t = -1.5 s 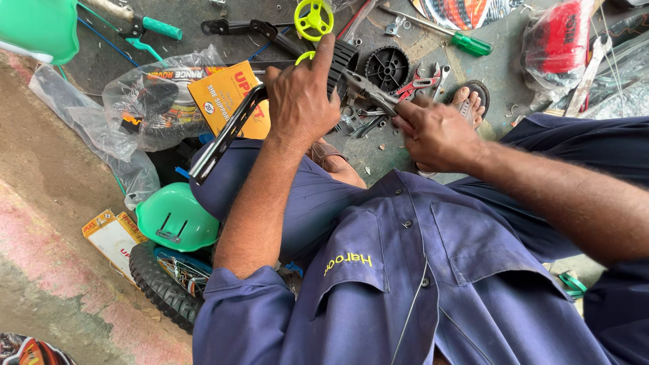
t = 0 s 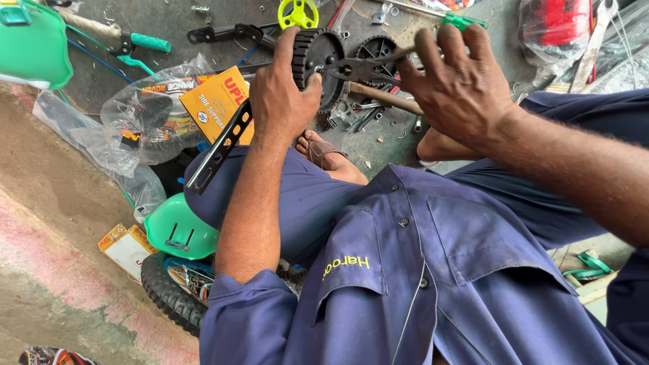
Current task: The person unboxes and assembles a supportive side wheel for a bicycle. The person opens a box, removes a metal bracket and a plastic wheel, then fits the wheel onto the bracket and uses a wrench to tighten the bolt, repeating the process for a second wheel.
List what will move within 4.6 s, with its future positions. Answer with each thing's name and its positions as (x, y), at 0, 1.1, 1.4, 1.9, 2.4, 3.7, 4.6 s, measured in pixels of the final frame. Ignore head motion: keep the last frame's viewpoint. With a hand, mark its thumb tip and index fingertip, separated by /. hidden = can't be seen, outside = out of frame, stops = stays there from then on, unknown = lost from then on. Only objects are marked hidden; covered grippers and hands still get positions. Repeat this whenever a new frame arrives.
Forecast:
black training wheel with attached bracket: (318, 67) (322, 59) (316, 53) (325, 60) (321, 55) (318, 56) (310, 40)
red-handled pliers: (373, 69) (379, 92) (375, 63) (365, 72) (364, 67) (360, 86) (350, 122)
left hand: (316, 75)/(294, 24) (322, 72)/(291, 19) (331, 83)/(292, 17) (335, 87)/(300, 21) (335, 83)/(295, 19) (334, 88)/(292, 20) (268, 22)/(271, 0)
right hand: (423, 93)/(410, 55) (409, 140)/(394, 116) (405, 102)/(387, 65) (405, 101)/(381, 72) (396, 103)/(383, 67) (383, 124)/(390, 108) (409, 37)/(410, 37)

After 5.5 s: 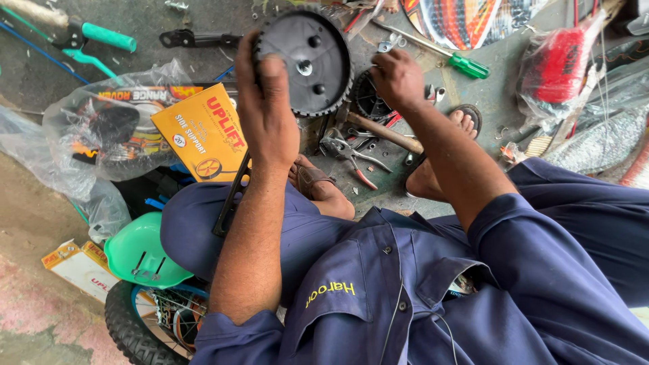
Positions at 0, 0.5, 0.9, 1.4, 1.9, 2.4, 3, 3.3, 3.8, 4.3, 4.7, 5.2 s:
black training wheel with attached bracket: (304, 66) (209, 69) (174, 76) (149, 81) (173, 125) (290, 62) (314, 166) (324, 157) (321, 165) (345, 172) (352, 202) (354, 217)
neon yellow spoked hubcap: hidden hidden hidden hidden hidden (387, 20) (333, 160) (344, 155) (327, 175) (351, 181) (352, 226) (355, 231)
left hand: (268, 64)/(253, 34) (214, 78)/(206, 43) (216, 75)/(208, 39) (202, 83)/(194, 40) (236, 57)/(227, 19) (289, 31)/outside (300, 134)/(319, 33) (372, 168)/(320, 51) (363, 152)/(322, 55) (349, 138)/(324, 78) (354, 168)/(333, 110) (331, 137)/(328, 105)
right hand: (374, 68)/(376, 63) (375, 61)/(374, 57) (377, 72)/(379, 66) (344, 70)/(342, 60) (315, 40)/(311, 24) (416, 27)/outside (357, 122)/(363, 96) (360, 126)/(367, 93) (353, 131)/(349, 96) (400, 99)/(383, 63) (390, 151)/(402, 83) (378, 138)/(387, 72)

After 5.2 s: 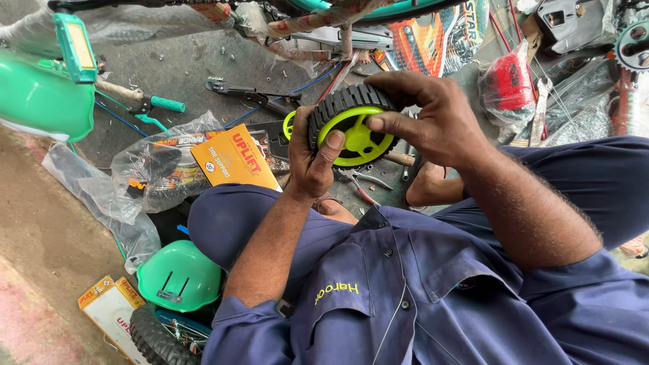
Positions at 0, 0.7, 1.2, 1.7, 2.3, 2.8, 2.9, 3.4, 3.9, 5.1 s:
black training wheel with attached bracket: (354, 128) (344, 100) (305, 94) (230, 139) (221, 191) stops
black plastic training wheel: (370, 121) (370, 121) (370, 121) (370, 121) (370, 121) (370, 121) (370, 121) (370, 121) (364, 118) (320, 119)
neon yellow spoked hubcap: (356, 137) (345, 104) (310, 97) (236, 143) (220, 192) stops
black slotted metal bracket: hidden hidden (318, 158) (318, 158) (337, 146) (367, 111) (363, 107) (265, 109) (297, 125) (282, 186)
left hand: (335, 132)/(332, 114) (328, 128)/(309, 86) (301, 112)/(266, 76) (217, 159)/(196, 125) (216, 199)/(196, 176) (316, 173)/(294, 139) (328, 171)/(295, 138) (264, 129)/(259, 120) (311, 127)/(304, 114) (337, 158)/(345, 156)
right hand: (372, 125)/(371, 79) (358, 137)/(361, 71) (347, 122)/(345, 70) (379, 168)/(380, 159) (339, 175)/(345, 164) (356, 136)/(362, 127) (357, 130)/(362, 126) (345, 148)/(351, 137) (369, 139)/(383, 120) (356, 170)/(353, 72)

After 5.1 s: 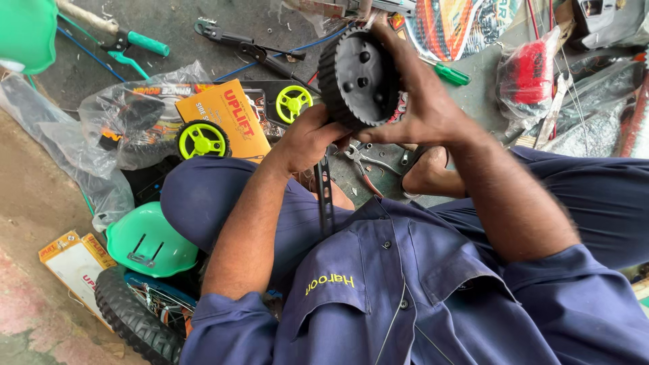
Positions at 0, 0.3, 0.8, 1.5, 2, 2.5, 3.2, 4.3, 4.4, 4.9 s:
black plastic training wheel: (360, 80) hidden outside outside (410, 164) (387, 148) (463, 44) (300, 124) (305, 132) (306, 147)
black slotted metal bracket: (322, 182) (360, 148) (323, 110) (289, 175) (302, 253) (294, 238) (334, 161) (222, 180) (214, 182) (201, 188)
small silver nut: hidden hidden hidden hidden hidden hidden hidden hidden (405, 68) (359, 100)
left hand: (348, 128)/(356, 126) (347, 106)/(356, 87) (316, 58)/(315, 49) (346, 67)/(320, 29) (370, 86)/(351, 30) (365, 87)/(345, 31) (352, 87)/(336, 46) (348, 81)/(337, 43) (351, 79)/(340, 42) (355, 75)/(352, 45)
right hand: (367, 144)/(381, 26) (334, 135)/(375, 43) (408, 80)/(410, 76) (400, 69)/(403, 70) (400, 76)/(402, 70) (388, 93)/(385, 81) (430, 73)/(426, 71) (413, 75)/(409, 70) (417, 76)/(414, 65) (366, 93)/(365, 89)

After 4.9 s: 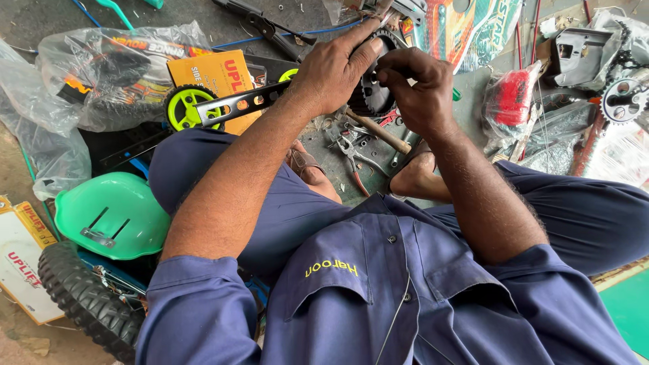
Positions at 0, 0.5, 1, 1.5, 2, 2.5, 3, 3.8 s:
black plastic training wheel: (373, 73) (372, 74) (367, 73) (340, 57) (340, 27) (339, 15) (347, 15) (350, 14)
red-handled pliers: (354, 157) (354, 157) (354, 157) (354, 157) (351, 146) (398, 76) (421, 40) (440, 41)
black slotted metal bracket: (243, 103) (240, 102) (238, 108) (216, 100) (232, 97) (233, 81) (235, 82) (242, 84)
small silver nut: (375, 76) (374, 75) (366, 76) (354, 54) (341, 29) (342, 19) hidden hidden
left hand: (379, 47)/(376, 20) (376, 46)/(374, 20) (364, 65)/(360, 29) (320, 38)/(306, 28) (333, 22)/outside (333, 14)/outside (341, 22)/outside (343, 26)/outside
right hand: (383, 70)/(384, 66) (396, 75)/(375, 68) (387, 78)/(389, 56) (370, 127)/(378, 118) (359, 163)/(360, 154) (407, 115)/(411, 108) (410, 80)/(428, 53) (418, 82)/(435, 59)

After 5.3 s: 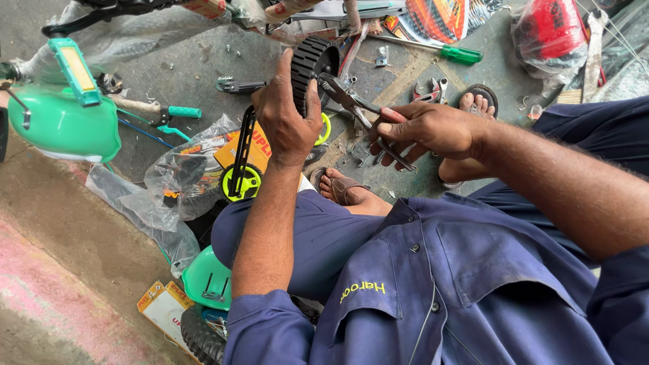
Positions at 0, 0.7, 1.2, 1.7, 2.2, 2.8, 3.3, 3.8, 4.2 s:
black plastic training wheel: (315, 75) (331, 74) (290, 58) (302, 57) (303, 58) (295, 46) (258, 31) (268, 26) (218, 71)
red-handled pliers: (359, 109) (370, 80) (382, 78) (333, 75) (340, 67) (331, 69) (373, 110) (331, 112) (331, 112)
black slotted metal bracket: (243, 147) (238, 138) (242, 152) (240, 149) (247, 150) (236, 146) (234, 138) (247, 136) (228, 163)
small silver nut: hidden hidden (292, 63) (297, 63) (303, 63) (280, 48) (259, 34) hidden hidden
left hand: (312, 84)/(285, 52) (330, 85)/(311, 40) (314, 75)/(255, 35) (316, 82)/(270, 35) (319, 79)/(268, 32) (310, 71)/(259, 28) (280, 41)/(214, 8) (268, 24)/(237, 8) (208, 71)/(188, 69)
right hand: (382, 127)/(372, 142) (411, 100)/(416, 92) (386, 129)/(378, 118) (375, 105)/(354, 69) (392, 95)/(367, 68) (379, 106)/(373, 84) (376, 122)/(381, 113) outside (341, 119)/(328, 89)

